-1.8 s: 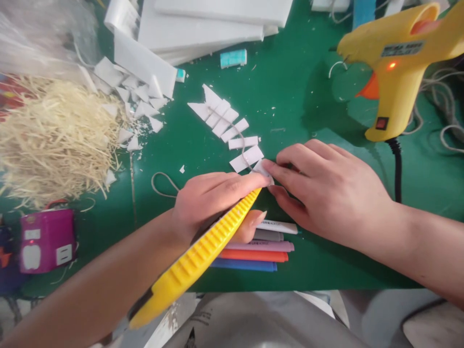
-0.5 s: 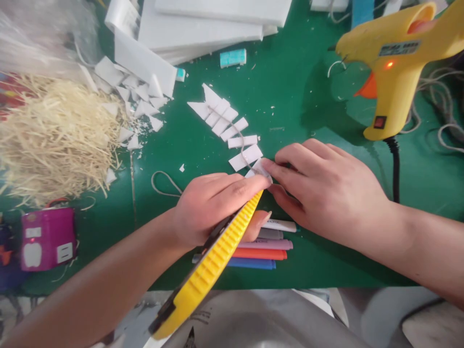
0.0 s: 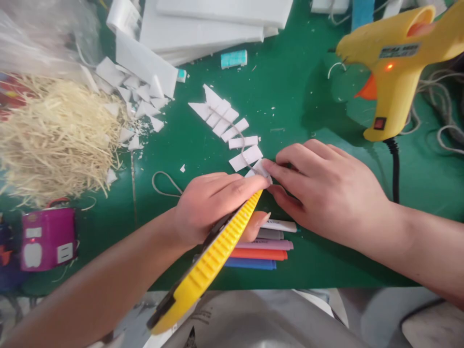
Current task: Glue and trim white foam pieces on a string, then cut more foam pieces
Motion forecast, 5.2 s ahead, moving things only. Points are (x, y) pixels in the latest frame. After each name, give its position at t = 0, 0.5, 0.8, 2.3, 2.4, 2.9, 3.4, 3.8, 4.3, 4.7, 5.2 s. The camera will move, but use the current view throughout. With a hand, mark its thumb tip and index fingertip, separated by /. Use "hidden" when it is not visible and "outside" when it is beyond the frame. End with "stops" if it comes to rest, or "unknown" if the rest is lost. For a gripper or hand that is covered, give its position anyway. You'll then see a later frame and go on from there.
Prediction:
yellow utility knife: (212, 258) (209, 259) (211, 262) (201, 250) (203, 250) (211, 252) (200, 255) (207, 250) (210, 254) (205, 250) (205, 250)
left hand: (259, 204)/(273, 194) (256, 205)/(273, 193) (257, 204)/(271, 193) (251, 202)/(263, 189) (251, 200)/(267, 192) (254, 201)/(271, 189) (248, 199)/(266, 189) (255, 197)/(270, 190) (258, 202)/(270, 185) (256, 202)/(269, 190) (258, 207)/(267, 187)

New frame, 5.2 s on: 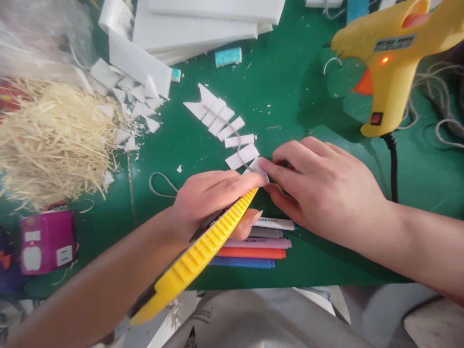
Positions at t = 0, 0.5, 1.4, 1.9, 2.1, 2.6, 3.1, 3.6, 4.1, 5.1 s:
yellow utility knife: (201, 250) (201, 249) (149, 249) (156, 246) (166, 245) (176, 251) (183, 254) (186, 256) (179, 259) (186, 256)
left hand: (254, 206)/(264, 186) (249, 202)/(267, 190) (226, 202)/(235, 184) (230, 201)/(239, 181) (238, 203)/(245, 183) (240, 205)/(244, 184) (238, 203)/(247, 187) (244, 198)/(244, 180) (240, 199)/(250, 185) (237, 198)/(248, 186)
right hand: (271, 179)/(266, 175) (270, 179)/(266, 173) (260, 183)/(252, 175) (253, 187)/(253, 175) (251, 184)/(260, 179) (256, 181)/(260, 182) (261, 180)/(266, 186) stops

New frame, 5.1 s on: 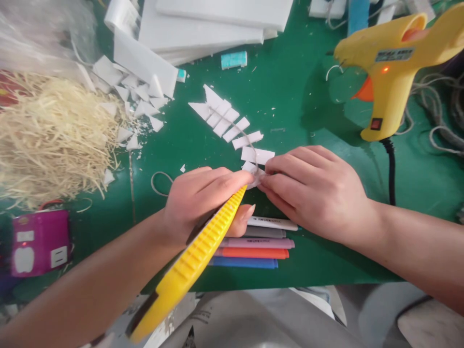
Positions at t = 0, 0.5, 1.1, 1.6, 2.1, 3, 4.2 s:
yellow utility knife: (194, 254) (178, 260) (193, 258) (191, 257) (194, 258) (160, 228) (188, 219)
left hand: (244, 198)/(255, 186) (247, 209)/(253, 186) (246, 200)/(253, 184) (248, 201)/(260, 190) (248, 203)/(262, 191) (219, 185)/(224, 167) (248, 192)/(262, 179)
right hand: (265, 181)/(271, 187) (265, 183)/(269, 187) (265, 182)/(269, 186) (266, 181)/(270, 187) (266, 181)/(269, 186) (275, 175)/(263, 174) (268, 182)/(263, 172)

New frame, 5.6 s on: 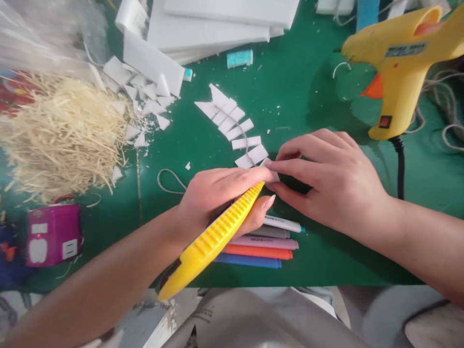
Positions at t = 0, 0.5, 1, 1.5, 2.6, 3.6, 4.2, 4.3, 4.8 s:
yellow utility knife: (216, 236) (205, 236) (210, 235) (216, 245) (172, 252) (203, 245) (224, 242) stops
string with white foam pieces (fishbone shape): (241, 130) (241, 131) (242, 130) (242, 132) (232, 135) (226, 136) (229, 136) stops
left hand: (266, 197)/(278, 186) (259, 193)/(274, 183) (265, 196)/(277, 186) (270, 201)/(278, 192) (246, 206)/(261, 182) (260, 209)/(273, 185) (253, 201)/(286, 201) (252, 203)/(286, 205) (258, 203)/(284, 198)
right hand: (272, 175)/(266, 171) (276, 179)/(265, 171) (281, 178)/(263, 173) (279, 179)/(266, 176) (287, 174)/(264, 173) (277, 149)/(279, 173) (276, 156)/(278, 177) (276, 157)/(277, 176) (275, 158)/(275, 179)

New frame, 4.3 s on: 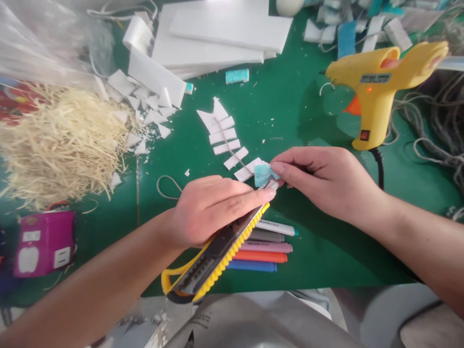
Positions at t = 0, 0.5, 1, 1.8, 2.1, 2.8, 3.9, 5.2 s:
yellow utility knife: (223, 246) (221, 246) (225, 247) (200, 230) (197, 226) hidden (207, 238) (218, 250)
left hand: (249, 207)/(280, 209) (254, 208)/(277, 203) (251, 205)/(275, 197) (245, 195)/(271, 185) (248, 198)/(266, 182) unknown
right hand: (271, 165)/(271, 183) (269, 167)/(270, 186) (270, 168)/(269, 186) (269, 174)/(258, 166) (270, 173)/(260, 165) (274, 170)/(257, 159) (270, 175)/(256, 167) (269, 177)/(255, 175)

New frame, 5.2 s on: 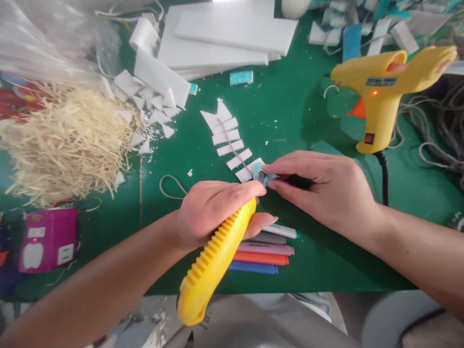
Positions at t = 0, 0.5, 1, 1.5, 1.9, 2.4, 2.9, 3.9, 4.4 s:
yellow utility knife: (220, 251) (222, 254) (219, 252) (218, 254) (219, 254) (212, 253) (215, 250) (211, 250) (205, 255)
left hand: (276, 215)/(272, 203) (278, 215)/(269, 195) (267, 211)/(268, 200) (266, 213)/(268, 201) (265, 208)/(269, 201) (259, 209)/(266, 200) (264, 205)/(268, 196) (265, 204)/(264, 192) (264, 209)/(262, 195)

